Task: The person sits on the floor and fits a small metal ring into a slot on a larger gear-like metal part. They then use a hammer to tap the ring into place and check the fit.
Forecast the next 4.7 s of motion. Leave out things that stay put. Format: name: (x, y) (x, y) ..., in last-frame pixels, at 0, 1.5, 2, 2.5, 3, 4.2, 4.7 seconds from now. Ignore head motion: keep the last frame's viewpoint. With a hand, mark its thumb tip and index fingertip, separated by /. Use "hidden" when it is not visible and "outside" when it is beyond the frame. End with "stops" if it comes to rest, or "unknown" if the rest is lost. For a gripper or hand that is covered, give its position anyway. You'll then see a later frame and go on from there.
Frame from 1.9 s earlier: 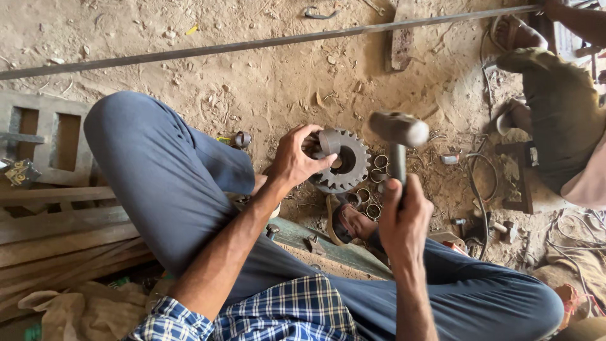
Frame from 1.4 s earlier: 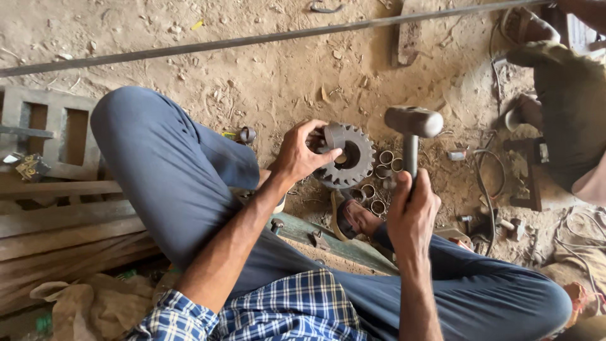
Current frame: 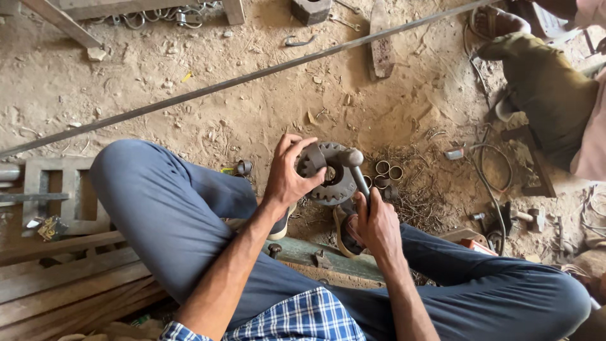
ball-peen hammer: (358, 176) (343, 169) (336, 172) (362, 178) (356, 181) (374, 179) (376, 180)
left hand: (324, 170)/(313, 140) (320, 174)/(303, 133) (322, 169)/(304, 142) (321, 166)/(300, 135) (321, 169)/(307, 141) (319, 165)/(305, 136) (318, 165)/(307, 135)
right hand: (359, 197)/(368, 199) (342, 191)/(352, 197) (339, 194)/(352, 191) (362, 199)/(371, 208) (358, 202)/(367, 204) (371, 202)/(381, 197) (373, 203)/(386, 195)

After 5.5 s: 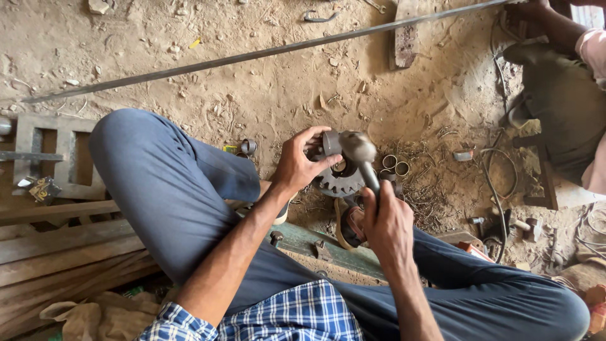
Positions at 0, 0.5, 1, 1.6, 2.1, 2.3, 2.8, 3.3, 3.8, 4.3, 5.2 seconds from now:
ball-peen hammer: (367, 172) (358, 160) (377, 154) (356, 161) (361, 158) (357, 162) (384, 173) (382, 177) (383, 179) (382, 179) (384, 171)
right hand: (367, 189)/(376, 194) (359, 181)/(368, 183) (375, 178)/(383, 185) (359, 181)/(370, 189) (362, 179)/(374, 187) (356, 184)/(367, 183) (378, 193)/(383, 198) (377, 197)/(386, 204) (379, 199)/(386, 208) (379, 199)/(387, 205) (381, 188)/(380, 196)

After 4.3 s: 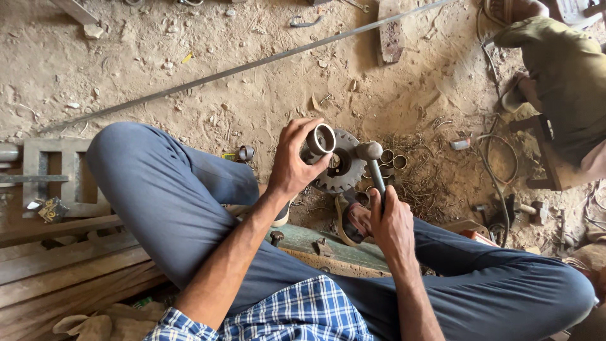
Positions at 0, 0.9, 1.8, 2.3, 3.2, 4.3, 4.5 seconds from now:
ball-peen hammer: (375, 173) (373, 164) (371, 174) (392, 174) (375, 176) (367, 174) (368, 170)
right hand: (373, 193)/(383, 199) (370, 181)/(371, 190) (370, 195)/(377, 205) (385, 190)/(394, 192) (367, 194)/(376, 192) (368, 197)/(375, 202) (369, 192)/(376, 197)

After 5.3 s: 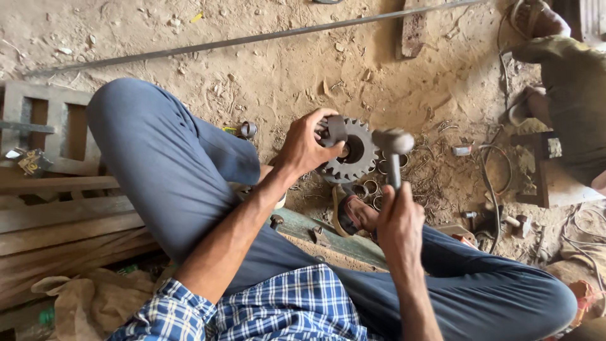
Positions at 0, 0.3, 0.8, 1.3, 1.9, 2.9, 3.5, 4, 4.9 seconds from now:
ball-peen hammer: (394, 168) (384, 176) (381, 178) (382, 177) (386, 179) (364, 197) (367, 175) (408, 168) (410, 144)
wide metal ring: (335, 130) (346, 121) (339, 129) (337, 127) (305, 103) (222, 124) stops
left hand: (343, 144)/(337, 113) (352, 141)/(342, 103) (356, 143)/(342, 111) (350, 145)/(349, 101) (317, 120)/(307, 87) (333, 123)/(328, 114) (341, 119)/(339, 110) (381, 159)/(375, 129) (372, 146)/(368, 128)
right hand: (384, 190)/(398, 186) (379, 195)/(386, 197) (379, 195)/(384, 200) (376, 198)/(385, 198) (380, 199)/(384, 203) (367, 208)/(371, 213) (367, 200)/(381, 188) (570, 143)/(536, 139) (350, 171)/(351, 166)

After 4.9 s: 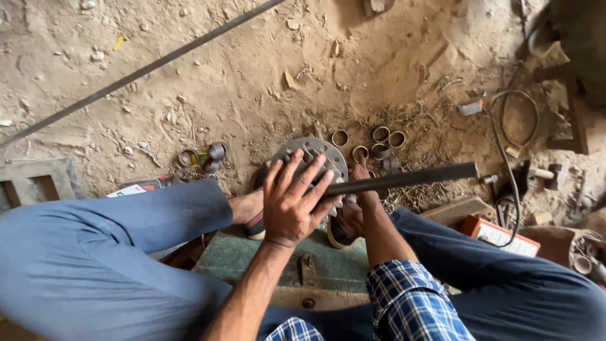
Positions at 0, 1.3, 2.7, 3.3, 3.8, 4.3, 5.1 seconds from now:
ball-peen hammer: (388, 181) (402, 195) stops
wide metal ring: hidden (386, 191) hidden (366, 205) (362, 210) stops
left hand: (338, 197)/(330, 173) (292, 213)/(271, 167) (320, 221)/(287, 157) (320, 225)/(288, 156) (317, 224)/(286, 160) stops
right hand: (341, 177)/(341, 171) (367, 194)/(381, 185) (364, 213)/(373, 180) (359, 207)/(366, 196) (353, 209)/(361, 194) stops

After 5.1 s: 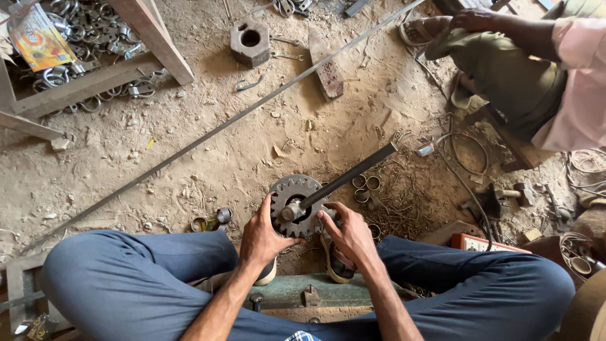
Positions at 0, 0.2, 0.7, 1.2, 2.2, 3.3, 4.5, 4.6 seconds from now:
wide metal ring: (329, 215) (328, 213) (318, 225) (262, 201) (248, 193) (277, 231) (288, 237) (290, 239)
dark bolt-shaped metal tool: (257, 302) (257, 302) (257, 302) (257, 302) (265, 299) (328, 239) (315, 251) (312, 249)
left hand: (302, 242)/(267, 193) (303, 240)/(267, 187) (281, 219)/(304, 199) (239, 195)/(261, 183) (263, 198)/(240, 180) (291, 243)/(271, 216) (301, 247)/(282, 227) (300, 248)/(284, 230)
right hand: (319, 215)/(328, 207) (323, 212)/(329, 205) (328, 249)/(329, 235) (275, 275)/(277, 264) (262, 313)/(261, 302) (327, 242)/(334, 228) (309, 252)/(318, 242) (306, 253)/(312, 237)

